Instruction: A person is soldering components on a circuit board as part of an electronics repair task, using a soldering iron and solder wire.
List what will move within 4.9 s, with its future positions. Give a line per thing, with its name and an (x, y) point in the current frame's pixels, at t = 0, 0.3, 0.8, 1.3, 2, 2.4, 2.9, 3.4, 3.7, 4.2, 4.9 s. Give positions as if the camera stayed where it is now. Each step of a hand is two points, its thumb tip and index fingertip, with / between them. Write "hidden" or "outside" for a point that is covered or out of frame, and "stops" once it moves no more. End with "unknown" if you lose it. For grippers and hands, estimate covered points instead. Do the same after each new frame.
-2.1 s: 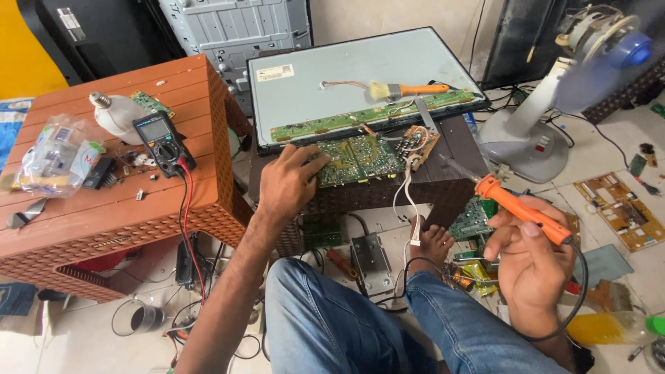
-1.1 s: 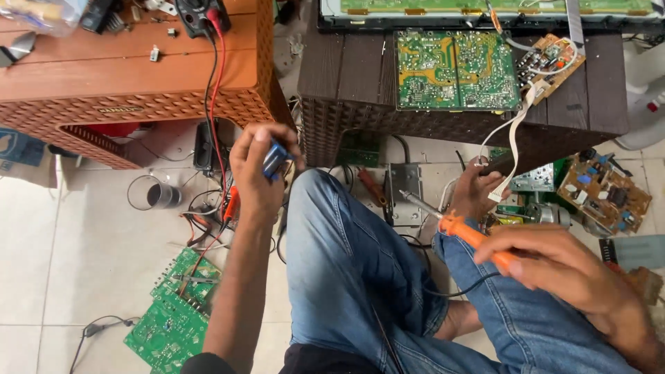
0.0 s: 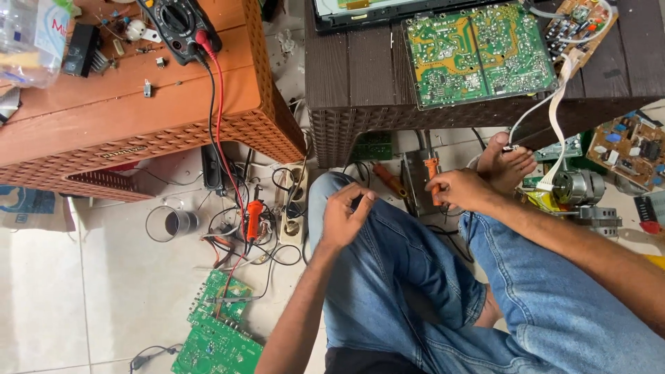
orange-handled soldering iron: (432, 171) (428, 172) (418, 164) (418, 160) (417, 155) (417, 156) (420, 169) (411, 161) (412, 178) (413, 176) (407, 185)
blue solder wire spool: (356, 202) (359, 202) (359, 204) (359, 207) (362, 205) (349, 201) (324, 203) stops
left hand: (370, 192)/(374, 200) (372, 193)/(376, 201) (375, 193)/(377, 203) (373, 196)/(375, 204) (371, 205)/(373, 204) (361, 198)/(366, 197) (316, 199)/(316, 180) (320, 194)/(327, 183) stops
right hand: (435, 198)/(427, 188) (435, 200)/(426, 196) (420, 190)/(414, 183) (414, 185)/(411, 180) (414, 181)/(414, 169) (419, 179)/(419, 177) (464, 183)/(455, 178) (409, 168)/(422, 170) (411, 194)/(419, 197) (415, 194)/(421, 189) (415, 205)/(419, 206)

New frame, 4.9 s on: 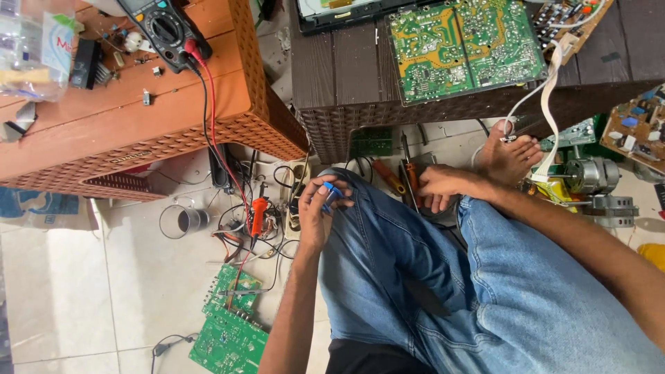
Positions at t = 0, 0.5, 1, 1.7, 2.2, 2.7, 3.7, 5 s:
blue solder wire spool: (329, 194) (330, 196) (345, 203) (353, 207) (359, 204) (359, 202) (371, 188) outside
left hand: (324, 185)/(333, 176) (325, 188)/(333, 178) (356, 202)/(351, 190) (365, 206)/(360, 191) (373, 203)/(366, 189) (374, 201)/(368, 190) (360, 175)/(372, 160) outside
right hand: (420, 196)/(425, 197) (425, 193)/(436, 193) (441, 185)/(447, 184) (431, 232)/(430, 226) (445, 223)/(447, 216) (440, 225)/(440, 215) (482, 238)/(476, 230) outside

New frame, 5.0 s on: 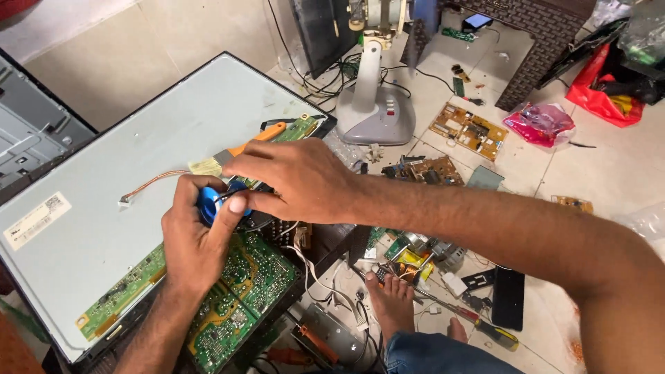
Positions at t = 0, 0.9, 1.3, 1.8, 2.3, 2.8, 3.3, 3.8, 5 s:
blue solder wire spool: (220, 205) (223, 205) (229, 221) (226, 226) (231, 222) (237, 224) (238, 224) (238, 205) (229, 196)
left hand: (240, 202)/(223, 192) (229, 206)/(209, 176) (216, 205)/(228, 191) (205, 200)/(233, 197) (210, 200)/(244, 197) (217, 201)/(251, 196) (221, 200)/(252, 198) (241, 204)/(236, 176) (229, 205)/(229, 165)
right hand: (236, 199)/(230, 172) (249, 201)/(245, 197) (249, 198)/(252, 198) (274, 163)/(276, 166) (290, 166)/(288, 155) (289, 181)/(290, 170) stops

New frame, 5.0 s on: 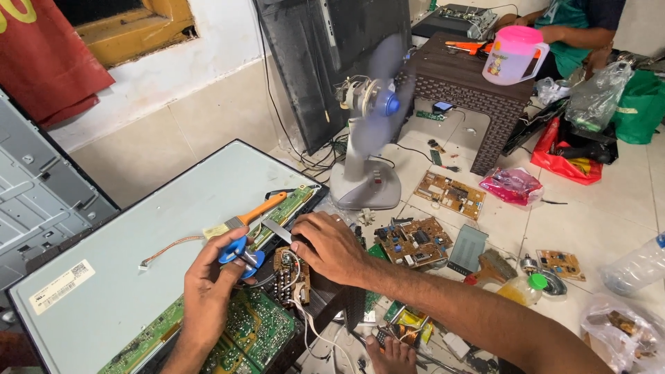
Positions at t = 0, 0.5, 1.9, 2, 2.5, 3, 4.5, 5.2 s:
left hand: (241, 265)/(244, 230) (238, 267)/(242, 230) (245, 275)/(252, 249) (245, 276)/(252, 249) (244, 282)/(253, 249) (241, 278)/(253, 246) (233, 251)/(239, 225) (243, 253)/(248, 225)
right hand: (295, 244)/(296, 234) (294, 245)/(296, 235) (293, 246)/(295, 235) (293, 246)/(295, 235) (293, 247)/(295, 236) (294, 246)/(295, 235) (298, 249)/(295, 240) (292, 268)/(275, 240)

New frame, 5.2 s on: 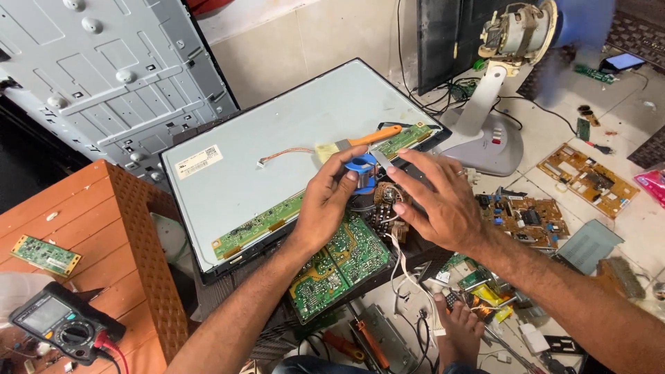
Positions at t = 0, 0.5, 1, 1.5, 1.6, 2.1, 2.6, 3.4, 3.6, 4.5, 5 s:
blue solder wire spool: (361, 175) (365, 177) (357, 177) (359, 177) (357, 177) (357, 182) (360, 182) (361, 184) (360, 188) stops
left hand: (352, 174)/(362, 147) (357, 178)/(370, 153) (350, 181)/(359, 157) (351, 182)/(360, 159) (352, 183)/(361, 159) (363, 197)/(364, 165) (361, 189)/(366, 165) (354, 180)/(366, 165) (355, 180)/(367, 167) (364, 188)/(371, 173) (369, 195)/(371, 177)
right hand: (397, 203)/(386, 170) (390, 215)/(378, 174) (387, 215)/(379, 177) (387, 215)/(381, 177) (387, 216)/(378, 178) (383, 219)/(373, 184) (384, 219)/(373, 182) (384, 218)/(374, 179) stops

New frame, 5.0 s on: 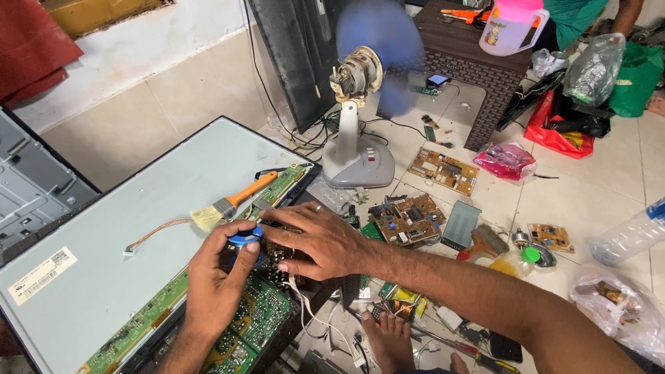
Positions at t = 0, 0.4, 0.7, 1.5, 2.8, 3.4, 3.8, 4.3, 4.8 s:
blue solder wire spool: (246, 244) (244, 236) (244, 236) (242, 234) (263, 239) (273, 235) (280, 239) stops
left hand: (255, 247)/(254, 228) (248, 238)/(252, 218) (252, 245)/(249, 222) (252, 246)/(244, 217) (265, 259)/(265, 217) (264, 256)/(275, 218) (259, 253)/(272, 219) (250, 250)/(267, 232) (244, 237)/(258, 234)
right hand: (280, 265)/(258, 227) (280, 260)/(259, 222) (279, 264)/(259, 224) (278, 262)/(261, 221) (276, 264)/(267, 231) (282, 243)/(278, 230) (288, 231)/(282, 226) (292, 231)/(283, 226) (293, 230)/(289, 227)

